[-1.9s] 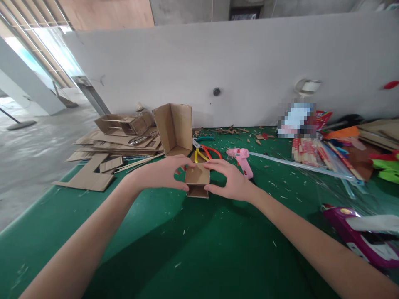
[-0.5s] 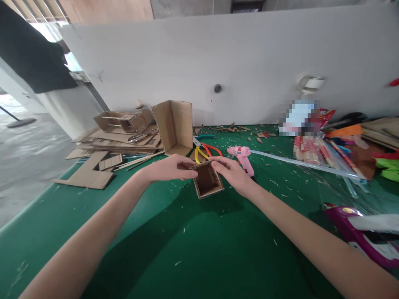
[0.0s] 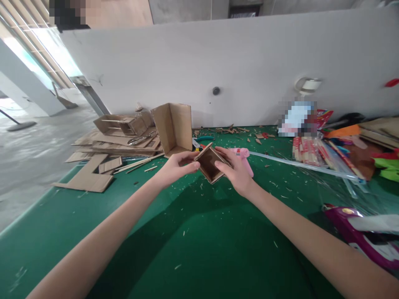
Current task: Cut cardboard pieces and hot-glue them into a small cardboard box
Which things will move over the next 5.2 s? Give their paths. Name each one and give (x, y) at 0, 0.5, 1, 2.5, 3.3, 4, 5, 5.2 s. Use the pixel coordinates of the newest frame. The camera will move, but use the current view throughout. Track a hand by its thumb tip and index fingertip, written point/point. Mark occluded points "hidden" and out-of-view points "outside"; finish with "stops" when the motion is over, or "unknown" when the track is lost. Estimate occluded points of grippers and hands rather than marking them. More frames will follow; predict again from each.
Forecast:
small open cardboard box: (211, 166) (211, 168) (209, 174) (200, 185) (200, 187) (193, 186) (187, 187) (190, 185)
small square cardboard panel: (219, 155) (217, 155) (213, 161) (200, 171) (199, 173) (207, 168) (222, 188) (222, 188)
left hand: (200, 162)/(203, 156) (199, 174)/(200, 154) (196, 179)/(201, 154) (195, 185)/(202, 163) (193, 187)/(204, 164) (184, 189)/(193, 152) (187, 176)/(188, 175) (183, 180)/(184, 176)
right hand: (214, 162)/(213, 148) (214, 165)/(218, 147) (213, 173)/(218, 152) (206, 184)/(205, 159) (208, 182)/(205, 162) (214, 168)/(214, 164) (237, 174)/(253, 181) (235, 164)/(238, 165)

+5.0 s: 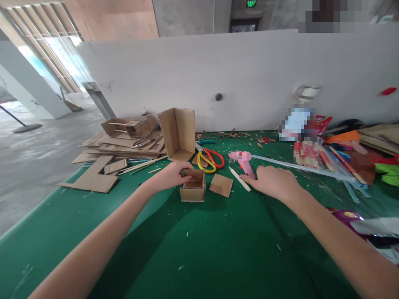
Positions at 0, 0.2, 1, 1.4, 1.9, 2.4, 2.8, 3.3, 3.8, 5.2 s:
small open cardboard box: (193, 186) (195, 185) (205, 187) (206, 187) (206, 188) (206, 188) (207, 188) (210, 188) stops
pink hot glue gun: (243, 159) (242, 158) (220, 161) (217, 162) (218, 163) (216, 166) (217, 165) (217, 166) (223, 164) (226, 166)
tall three-sided cardboard structure: (178, 134) (178, 134) (178, 134) (178, 134) (178, 134) (178, 134) (178, 134) (178, 134) (179, 134) (167, 132)
left hand: (191, 177)/(193, 176) (188, 180)/(189, 177) (200, 203)/(197, 178) (202, 203)/(197, 179) (202, 203)/(197, 178) (202, 203)/(197, 179) (202, 203)/(198, 179) (201, 204)/(199, 189) (191, 169)/(196, 161) (177, 157)/(179, 154)
right hand: (240, 175)/(255, 183) (238, 166)/(241, 167) (220, 170)/(230, 180) (218, 171)/(230, 178) (219, 172)/(231, 178) (219, 175)/(236, 179) (219, 175)/(235, 179) (219, 175)/(236, 179) (224, 176)/(239, 180) (225, 178)/(239, 181)

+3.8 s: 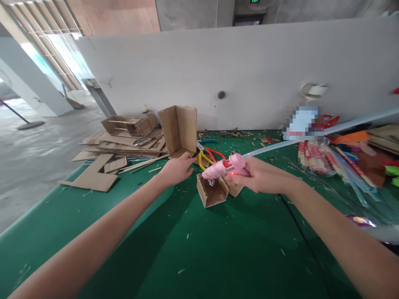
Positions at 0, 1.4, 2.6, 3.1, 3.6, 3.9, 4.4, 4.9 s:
tall three-sided cardboard structure: (179, 133) (166, 131) (179, 134) stops
left hand: (192, 169)/(197, 160) (177, 156)/(179, 153) (145, 141)/(148, 137) (153, 149)/(156, 145) (179, 176)/(173, 156) (212, 205)/(197, 169) (209, 203)/(204, 177) (209, 203)/(205, 179)

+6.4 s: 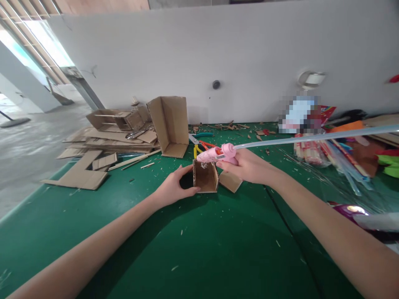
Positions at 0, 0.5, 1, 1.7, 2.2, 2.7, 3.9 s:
pink hot glue gun: (219, 154) (222, 152) (223, 153) (224, 153) (225, 154) (226, 156) (228, 160)
right hand: (218, 163)/(231, 168) (220, 161)/(235, 168) (221, 164)/(243, 169) (223, 164)/(237, 173) (224, 165)/(237, 173) (224, 169)/(235, 176) (224, 173)/(239, 173)

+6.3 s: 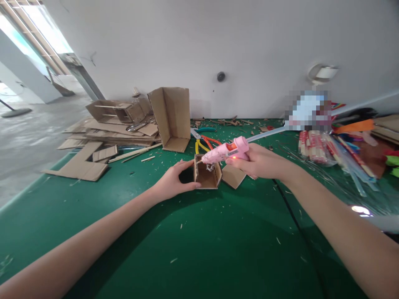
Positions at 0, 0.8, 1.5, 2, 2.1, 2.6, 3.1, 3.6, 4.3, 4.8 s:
pink hot glue gun: (228, 150) (224, 148) (225, 147) (229, 143) (228, 144) (227, 146) (227, 147) (227, 146) (230, 146) (233, 143)
right hand: (225, 161)/(241, 168) (222, 157)/(238, 165) (223, 157)/(243, 164) (226, 154)/(247, 162) (226, 154)/(247, 161) (225, 155)/(246, 162) (225, 156)/(245, 161) (225, 155)/(246, 162) (229, 156)/(248, 160) (229, 154)/(251, 158)

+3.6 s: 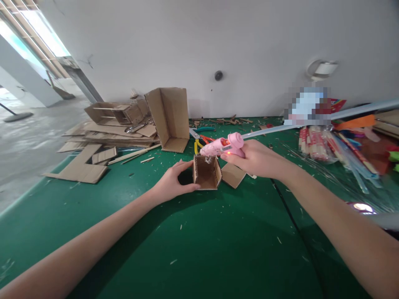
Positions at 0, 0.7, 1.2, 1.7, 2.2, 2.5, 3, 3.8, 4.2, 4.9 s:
pink hot glue gun: (225, 145) (228, 145) (231, 142) (226, 146) (230, 144) (227, 145) (226, 146) (231, 145) (235, 141) (233, 145)
right hand: (223, 155)/(245, 161) (227, 156)/(246, 160) (227, 153)/(249, 158) (224, 156)/(246, 162) (228, 154)/(251, 157) (225, 155)/(245, 164) (224, 156)/(245, 162) (229, 155)/(251, 157) (232, 152)/(254, 158) (231, 155)/(249, 160)

